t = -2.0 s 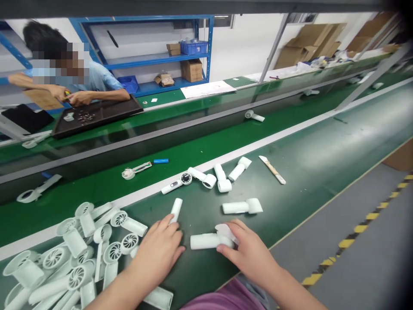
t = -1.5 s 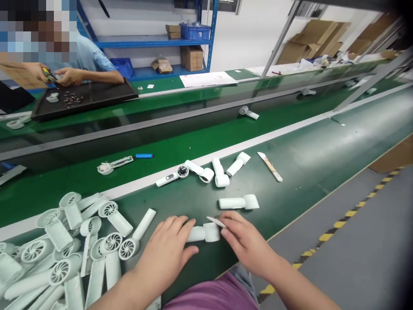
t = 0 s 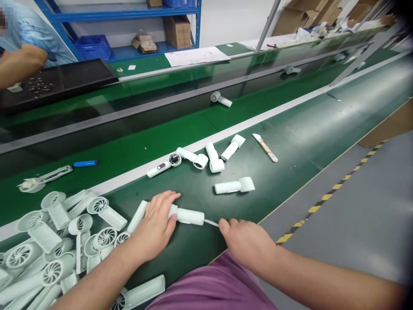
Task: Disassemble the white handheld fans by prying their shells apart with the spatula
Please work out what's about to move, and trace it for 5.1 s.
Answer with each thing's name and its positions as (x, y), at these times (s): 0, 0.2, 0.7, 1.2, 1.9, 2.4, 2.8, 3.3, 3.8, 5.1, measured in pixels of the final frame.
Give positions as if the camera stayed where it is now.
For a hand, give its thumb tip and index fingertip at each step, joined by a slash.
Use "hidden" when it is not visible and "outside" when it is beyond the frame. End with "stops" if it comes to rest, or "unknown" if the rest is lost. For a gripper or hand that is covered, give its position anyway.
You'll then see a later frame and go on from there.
white plastic spatula: (212, 223) (211, 221) (211, 213) hidden hidden hidden hidden hidden hidden (205, 202)
white handheld fan: (186, 215) (185, 215) (185, 213) (181, 213) (179, 210) (179, 209) (178, 211) (182, 210) (186, 205) (182, 222)
white handheld fan: (165, 165) (165, 165) (165, 165) (165, 165) (165, 165) (165, 165) (165, 165) (165, 165) (165, 165) (125, 147)
left hand: (173, 215)/(180, 198) (173, 214)/(177, 198) (175, 216)/(177, 200) (173, 216)/(175, 202) (170, 214)/(170, 200) (171, 216)/(172, 204) (171, 210)/(172, 194) (170, 212)/(166, 190) (176, 213)/(178, 193) (142, 158)/(129, 144)
right hand: (237, 236)/(228, 236) (240, 235)/(226, 228) (219, 217)/(223, 215) (213, 241)/(202, 228) (191, 232)/(189, 227) unknown

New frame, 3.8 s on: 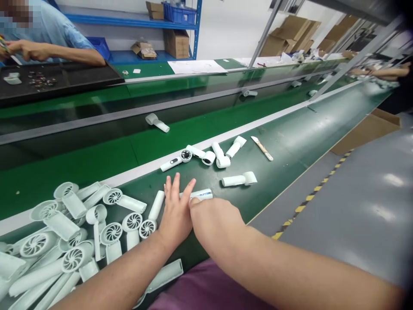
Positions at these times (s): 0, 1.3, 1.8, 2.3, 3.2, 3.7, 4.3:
white plastic spatula: hidden (216, 193) (214, 194) (212, 195) (215, 217) (212, 207) hidden
white handheld fan: (199, 195) (194, 212) (194, 212) (194, 212) (195, 211) (194, 209) (193, 206)
white handheld fan: (176, 160) (142, 142) (182, 152) (202, 165) stops
white handheld fan: (157, 122) (157, 122) (157, 122) (110, 130) (180, 151) stops
left hand: (191, 202)/(195, 182) (157, 152)/(143, 139) (186, 150)/(178, 143) (125, 141)/(118, 138) (187, 220)/(185, 203) (191, 224)/(184, 224) (189, 225)/(185, 226)
right hand: (210, 219)/(202, 216) (223, 199)/(217, 201) unknown

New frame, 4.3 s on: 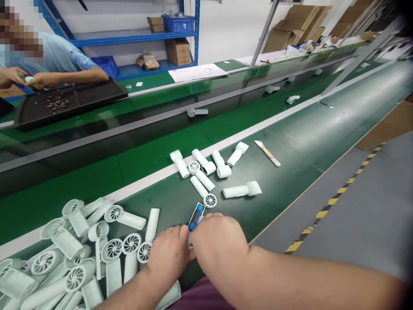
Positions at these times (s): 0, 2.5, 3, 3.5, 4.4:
white plastic spatula: hidden (183, 195) (122, 240) (170, 212) (220, 231)
white handheld fan: (196, 219) (68, 156) stops
white handheld fan: (179, 163) (144, 160) (132, 212) (114, 288) (191, 227)
white fan shell half with grille: (203, 191) (183, 195) (126, 233) (118, 240) (118, 240)
left hand: (189, 242)/(186, 243) (139, 156)/(131, 153) unknown
right hand: (207, 242)/(207, 248) (189, 207)/(188, 197) (132, 247)/(134, 238) (175, 220)/(174, 218) (238, 237)/(232, 236)

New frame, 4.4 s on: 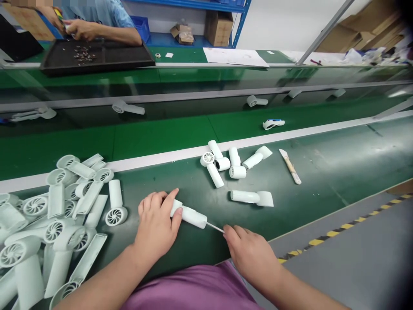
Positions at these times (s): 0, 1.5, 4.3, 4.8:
white fan shell half with grille: (116, 203) (116, 203) (116, 203) (112, 235)
pile of white fan shells: (55, 224) (55, 224) (55, 224) (17, 273)
left hand: (178, 209)/(177, 191) (175, 210)/(167, 186) (109, 307)/(56, 281) outside
right hand: (234, 239)/(228, 236) (200, 241)/(199, 229) (110, 232)/(109, 196) (49, 237)/(70, 205)

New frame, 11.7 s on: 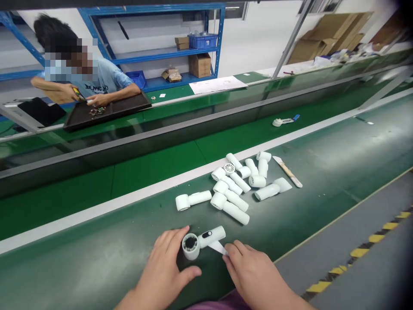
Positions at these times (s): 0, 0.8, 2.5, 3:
white plastic spatula: (219, 248) hidden (198, 263) (204, 267)
white handheld fan: (203, 240) (184, 232) (187, 259) (186, 262)
left hand: (192, 260)/(188, 226) (176, 230)/(168, 209) (177, 265)/(177, 260) (176, 266)/(176, 260)
right hand: (231, 255)/(228, 259) (192, 255)/(196, 259) (219, 288)/(217, 296) (217, 285)/(219, 300)

